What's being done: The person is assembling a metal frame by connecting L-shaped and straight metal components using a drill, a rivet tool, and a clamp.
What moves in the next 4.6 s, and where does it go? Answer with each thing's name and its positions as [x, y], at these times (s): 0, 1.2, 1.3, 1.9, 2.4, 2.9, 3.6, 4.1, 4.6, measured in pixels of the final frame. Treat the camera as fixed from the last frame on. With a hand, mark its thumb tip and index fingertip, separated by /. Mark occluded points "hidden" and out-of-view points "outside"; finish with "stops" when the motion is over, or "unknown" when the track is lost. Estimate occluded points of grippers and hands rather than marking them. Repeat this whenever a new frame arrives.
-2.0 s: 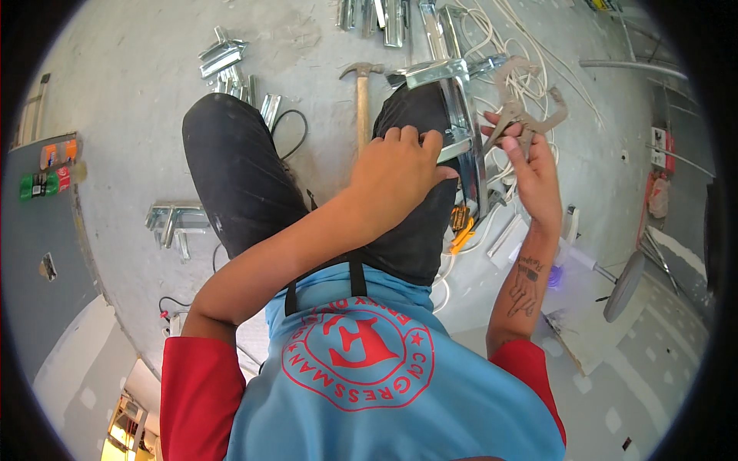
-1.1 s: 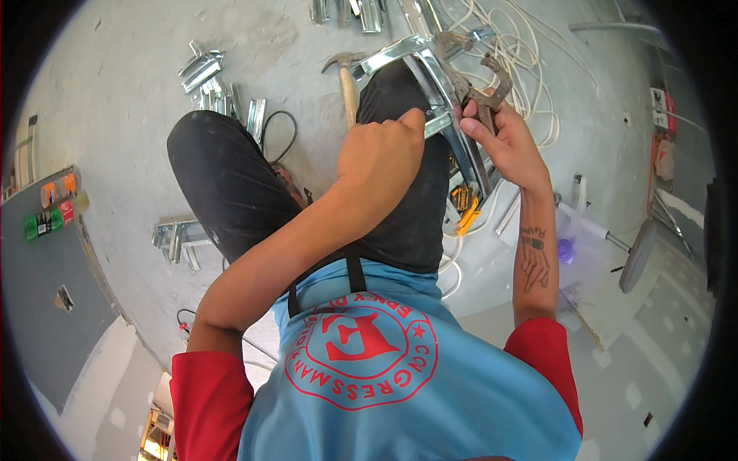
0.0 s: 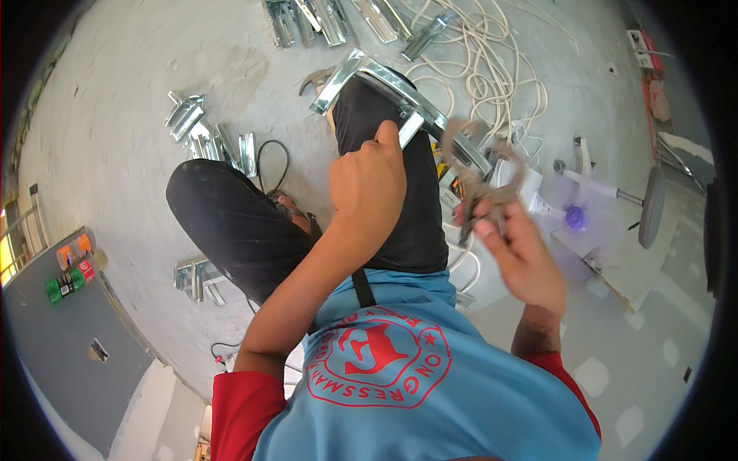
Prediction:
locking C-clamp pliers: [482, 187] [443, 159] [444, 158] [446, 148] [437, 140] [444, 141] [432, 134] [442, 128] [453, 128]
left hand: [384, 152]/[381, 150] [376, 146]/[371, 138] [377, 145]/[371, 137] [380, 139]/[374, 135] [402, 154]/[386, 143] [408, 151]/[391, 142] [403, 171]/[364, 109] [422, 176]/[396, 75] [402, 140]/[402, 75]
right hand: [485, 218]/[479, 202] [449, 169]/[448, 178] [443, 168]/[441, 177] [453, 169]/[454, 180] [429, 179]/[441, 162] [444, 161]/[455, 161] [437, 165]/[449, 152] [448, 152]/[456, 136] [454, 159]/[462, 141]

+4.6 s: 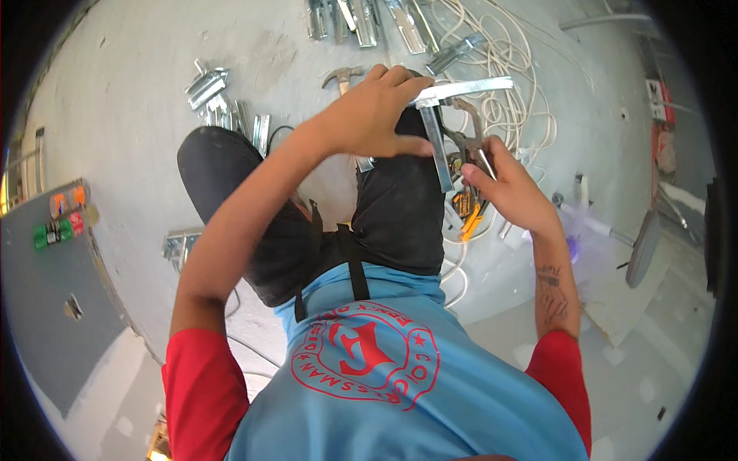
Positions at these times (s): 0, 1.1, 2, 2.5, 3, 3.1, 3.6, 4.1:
locking C-clamp pliers: [468, 141] [400, 249] stops
F-shaped metal frame: [427, 98] [400, 103] [402, 109] [448, 139] [444, 123] [442, 123] [441, 118] [418, 121]
left hand: [420, 143]/[431, 83] [408, 107]/[399, 112] [379, 139]/[393, 101] [443, 184]/[415, 135] [440, 159]/[407, 144] [443, 154]/[412, 146] [432, 150]/[404, 144] [412, 126]/[391, 158]
right hand: [465, 169]/[475, 155] [446, 144]/[463, 125] [432, 157]/[441, 138] [449, 178]/[461, 156] [456, 177]/[468, 155] [458, 180]/[469, 158] [452, 178]/[463, 145] [441, 187]/[451, 164]

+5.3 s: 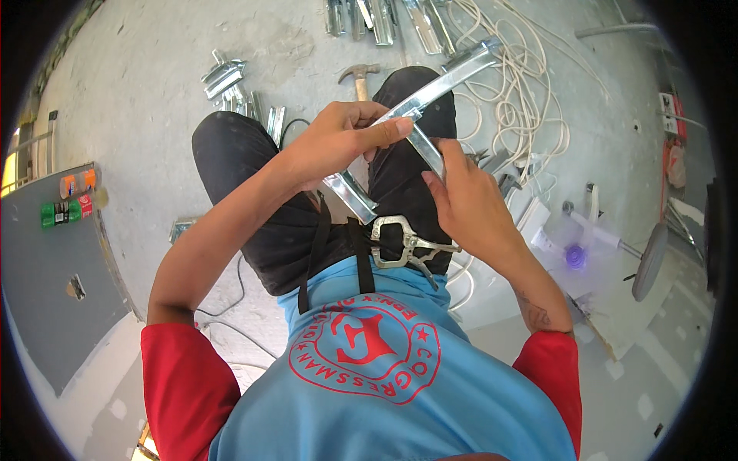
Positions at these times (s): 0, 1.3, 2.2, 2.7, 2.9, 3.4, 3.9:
locking C-clamp pliers: [408, 242] [408, 242] [412, 246] [482, 201] [456, 192] [439, 182] [459, 201]
F-shaped metal frame: [406, 115] [404, 101] [333, 94] [367, 145] [374, 146] [374, 139] [356, 154]
left hand: [416, 130]/[400, 135] [408, 104]/[389, 132] [330, 99]/[322, 119] [360, 154]/[342, 176] [373, 160]/[346, 183] [370, 154]/[346, 173] [342, 149]/[329, 178]
right hand: [432, 177]/[439, 150] [430, 164]/[447, 148] [429, 268]/[444, 232] [486, 241]/[472, 215] [471, 225]/[456, 205] [466, 218]/[461, 208] [485, 230]/[485, 243]

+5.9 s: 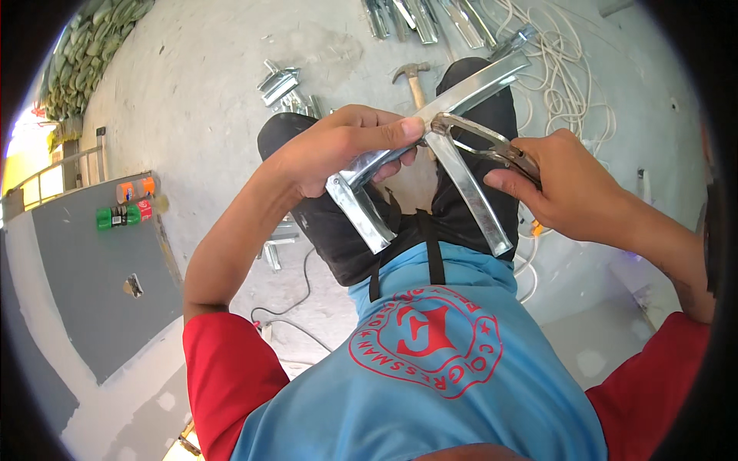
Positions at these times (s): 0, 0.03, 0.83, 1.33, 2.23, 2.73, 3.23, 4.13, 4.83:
locking C-clamp pliers: [494, 148] [494, 147] [496, 94] [407, 71] [371, 108] stops
F-shaped metal frame: [427, 124] [426, 125] [417, 22] [360, 26] [378, 77] [370, 72] stops
wooden-handled claw hammer: [415, 90] [415, 90] [415, 90] [420, 98] [425, 108] [442, 96] [434, 95] [446, 110] [446, 110]
red corded drill: hidden hidden hidden hidden [327, 189] [327, 189] [318, 192] [474, 59] [429, 59]
left hand: [423, 126]/[411, 162] [423, 125]/[411, 161] [370, 144]/[358, 109] [379, 95]/[366, 76] [364, 115]/[369, 106] [306, 85]/[297, 84] [307, 185]/[301, 203] [390, 43]/[404, 69] [363, 148]/[359, 151]
right hand: [498, 181]/[526, 183] [497, 179]/[525, 182] [469, 100]/[478, 133] [389, 106]/[400, 104] [419, 128]/[435, 118] [449, 117]/[457, 107] [437, 99]/[457, 98] [473, 80]/[480, 67] [421, 57]/[433, 55]

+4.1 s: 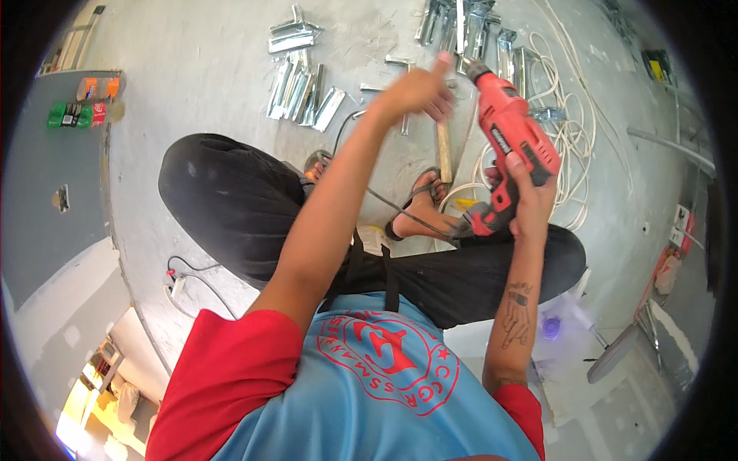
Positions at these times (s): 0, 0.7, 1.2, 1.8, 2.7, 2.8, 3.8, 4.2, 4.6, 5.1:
locking C-clamp pliers: [376, 106] [376, 106] [376, 106] [396, 101] [398, 103] [399, 103] [403, 103] stops
F-shaped metal frame: [398, 69] [398, 69] [398, 69] [400, 79] [402, 85] [402, 86] [405, 88] stops
red corded drill: [513, 133] [467, 100] [463, 101] [457, 99] [455, 97] [456, 98] [454, 91] [448, 90] stops
left hand: [443, 65]/[435, 94] [344, 137]/[338, 138] [369, 182]/[361, 180] [391, 92]/[389, 87] [397, 98]/[396, 96] [398, 99]/[397, 96] stops
right hand: [505, 156]/[514, 142] [463, 96]/[472, 98] [459, 100]/[467, 98] [451, 98]/[462, 96] [447, 94]/[459, 95] [447, 95]/[460, 98] [445, 97]/[456, 85] [447, 101]/[448, 78] [454, 103]/[442, 72] [461, 105]/[439, 74]

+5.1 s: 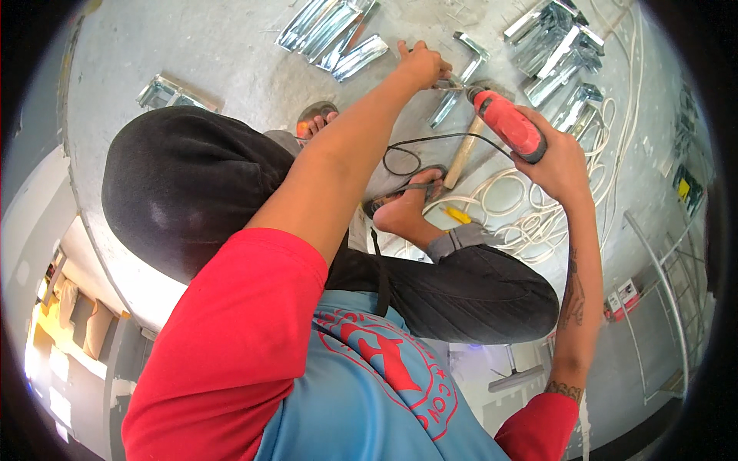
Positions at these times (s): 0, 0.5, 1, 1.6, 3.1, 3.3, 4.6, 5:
locking C-clamp pliers: [447, 84] [448, 86] [448, 86] [412, 85] stops
red corded drill: [509, 124] [505, 120] [512, 117] [560, 182] [262, 57] [254, 33] [237, 106] [237, 106]
bunch of short metal channels: [325, 29] [325, 29] [325, 29] [325, 29] [325, 29] [325, 29] [325, 29] [355, 27]
left hand: [444, 78]/[446, 73] [447, 79]/[448, 74] [447, 79]/[446, 74] [450, 55]/[458, 81] [225, 18]/[228, 24] outside [314, 32]/[256, 24] [379, 27]/[330, 2]
right hand: [519, 157]/[519, 110] [521, 150]/[513, 103] [525, 149]/[524, 103] [540, 216]/[554, 198] [443, 264]/[450, 274] [436, 248]/[445, 254] [403, 199]/[414, 196] [391, 191]/[400, 188]

